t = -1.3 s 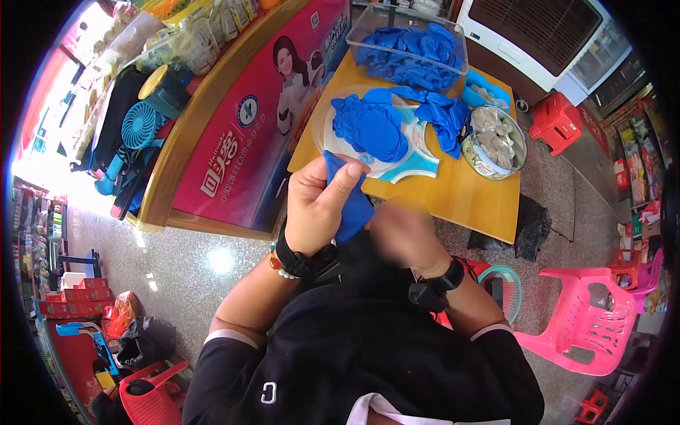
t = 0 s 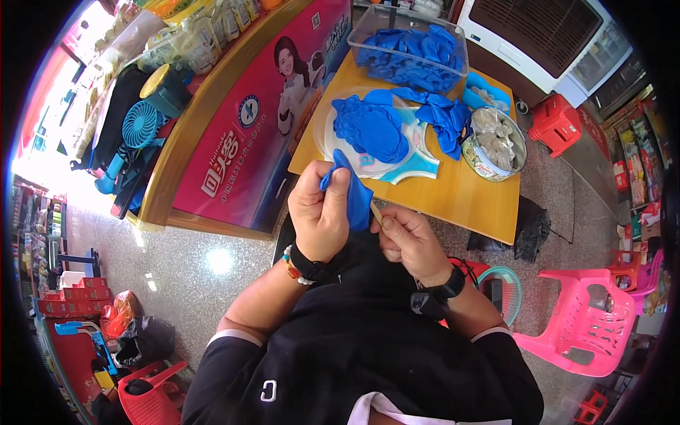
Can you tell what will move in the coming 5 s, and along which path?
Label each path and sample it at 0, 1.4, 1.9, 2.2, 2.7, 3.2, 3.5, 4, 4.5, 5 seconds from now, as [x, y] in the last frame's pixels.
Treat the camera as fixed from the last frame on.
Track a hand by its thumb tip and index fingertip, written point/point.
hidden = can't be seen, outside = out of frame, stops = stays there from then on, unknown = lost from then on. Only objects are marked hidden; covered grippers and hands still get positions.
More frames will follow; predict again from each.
blue fabric piece: [352, 194] [341, 179] [343, 179] [351, 181] [347, 173] [359, 175] [348, 172] [355, 172] [345, 176] [343, 204]
left hand: [343, 171]/[345, 182] [323, 169]/[330, 167] [327, 167]/[336, 163] [341, 173]/[344, 184] [328, 161]/[338, 151] [347, 167]/[349, 168] [333, 159]/[340, 161] [340, 159]/[348, 167] [338, 168]/[337, 156] [367, 199]/[365, 194]
right hand: [386, 221]/[378, 233] [388, 215]/[383, 218] [388, 214]/[383, 216] [392, 215]/[388, 214] [393, 217]/[387, 213] [390, 220]/[381, 220] [391, 219]/[384, 224] [389, 216]/[381, 225] [389, 213]/[382, 218] [393, 228]/[389, 227]

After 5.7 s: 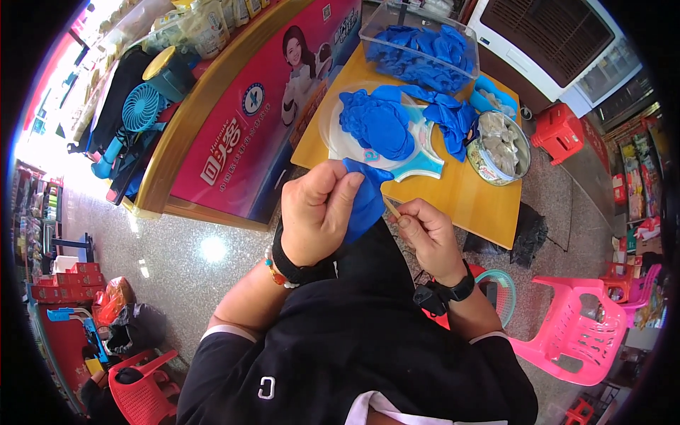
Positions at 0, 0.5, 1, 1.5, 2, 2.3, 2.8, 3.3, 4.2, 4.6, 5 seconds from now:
blue fabric piece: [364, 198] [362, 196] [357, 188] [353, 196] [357, 178] [366, 172] [364, 174] [365, 180] [355, 177] [364, 179] [365, 169]
left hand: [358, 174]/[350, 189] [354, 179]/[340, 192] [343, 172]/[345, 166] [327, 162]/[336, 164] [338, 171]/[350, 166] [348, 172]/[362, 167] [370, 172]/[379, 171] [347, 160]/[355, 157] [343, 160]/[349, 168] [355, 169]/[355, 176] [354, 169]/[357, 153]
right hand: [401, 218]/[394, 219] [406, 217]/[404, 214] [402, 213]/[398, 212] [403, 216]/[398, 216] [400, 217]/[396, 218] [403, 214]/[395, 219] [397, 219]/[387, 228] [395, 221]/[385, 223] [387, 216]/[386, 214] [395, 217]/[388, 230] [402, 211]/[393, 227]

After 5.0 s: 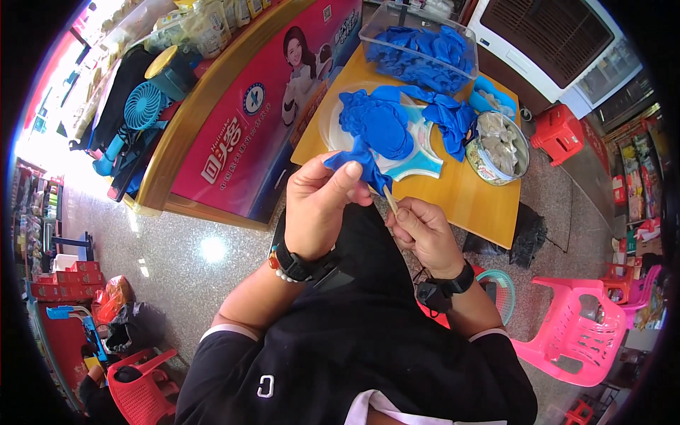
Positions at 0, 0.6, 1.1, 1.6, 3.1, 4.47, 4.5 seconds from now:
blue fabric piece: [363, 167] [363, 187] [368, 184] [347, 172] [357, 174] [367, 176] [368, 176]
wooden stick: [391, 203] [386, 211] [389, 207] [386, 199] [390, 198] [418, 138] [419, 138]
left hand: [353, 167]/[356, 151] [378, 190]/[382, 186] [357, 175]/[360, 187] [346, 188]/[346, 177] [355, 183]/[347, 148] [348, 157]/[356, 153] [347, 156]/[355, 152]
right hand: [400, 209]/[391, 225] [394, 218]/[389, 228] [397, 215]/[391, 224] [401, 211]/[397, 219] [402, 206]/[399, 212] [395, 183]/[391, 177] [397, 182]/[392, 177]

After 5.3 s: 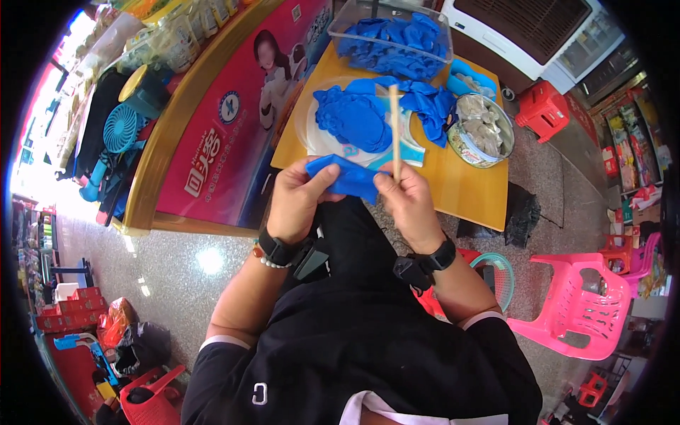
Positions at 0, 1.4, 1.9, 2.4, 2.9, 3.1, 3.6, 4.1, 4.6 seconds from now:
wooden stick: [395, 133] [409, 139] hidden hidden hidden [419, 152] stops
blue fabric piece: hidden [362, 121] [362, 121] [353, 116] [354, 127] [344, 124] [331, 145] [356, 174] [350, 178]
left hand: [330, 164]/[337, 164] [330, 180]/[336, 180] [335, 182]/[342, 183] [337, 182]/[343, 184] [330, 174]/[338, 174] [334, 156]/[339, 153] [325, 152]/[333, 156] [343, 183]/[345, 185] [345, 187]/[334, 196]
right hand: [379, 175]/[378, 178] [398, 160]/[403, 163] [378, 142]/[382, 138] [367, 132]/[369, 126] [365, 131]/[369, 131] [361, 134]/[367, 135] [345, 153]/[357, 138] [371, 177]/[381, 187] [365, 186]/[367, 188]

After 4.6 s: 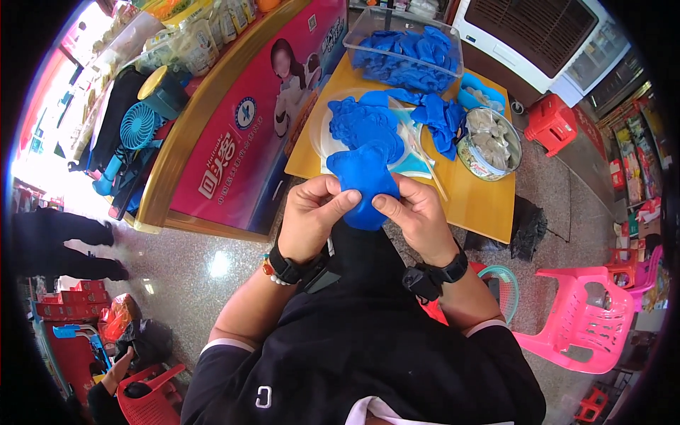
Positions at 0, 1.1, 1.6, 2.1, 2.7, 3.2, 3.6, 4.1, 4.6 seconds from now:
blue fabric piece: [363, 185] [373, 187] [375, 202] [373, 191] [379, 193] [373, 199] [361, 197] [367, 187] [365, 172]
left hand: [357, 194]/[346, 203] [355, 195]/[360, 193] [360, 205]/[360, 212] [362, 212]/[356, 212] [339, 193]/[350, 189] [357, 206]/[369, 190] [350, 197]/[343, 194] [354, 187]/[356, 171] [352, 180]/[336, 177]
right hand: [376, 194]/[378, 196] [378, 201]/[386, 195] [376, 199]/[386, 204] [377, 203]/[388, 203] [375, 205]/[391, 205] [371, 215]/[402, 215] [376, 183]/[375, 175] [377, 186]/[393, 187] [361, 204]/[372, 206]

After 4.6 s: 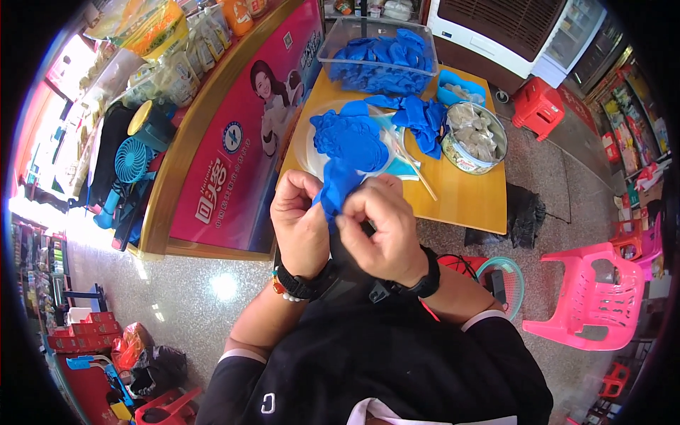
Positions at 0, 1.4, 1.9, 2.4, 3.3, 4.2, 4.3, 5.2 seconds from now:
blue fabric piece: [337, 187] [337, 194] [365, 207] [359, 198] [365, 224] [387, 201] [382, 199] [352, 228]
left hand: [333, 194]/[317, 194] [333, 193]/[336, 179] [356, 195]/[361, 194] [354, 194]/[361, 187] [361, 211]/[359, 199] [380, 233]/[377, 238] [356, 211]/[364, 212] [346, 231]/[342, 223]
right hand: [344, 216]/[353, 217] [346, 204]/[358, 206] [369, 182]/[376, 186] [372, 191]/[374, 185] [370, 204]/[376, 204] [391, 182]/[395, 189] [395, 175]/[396, 182] [363, 201]/[368, 201]

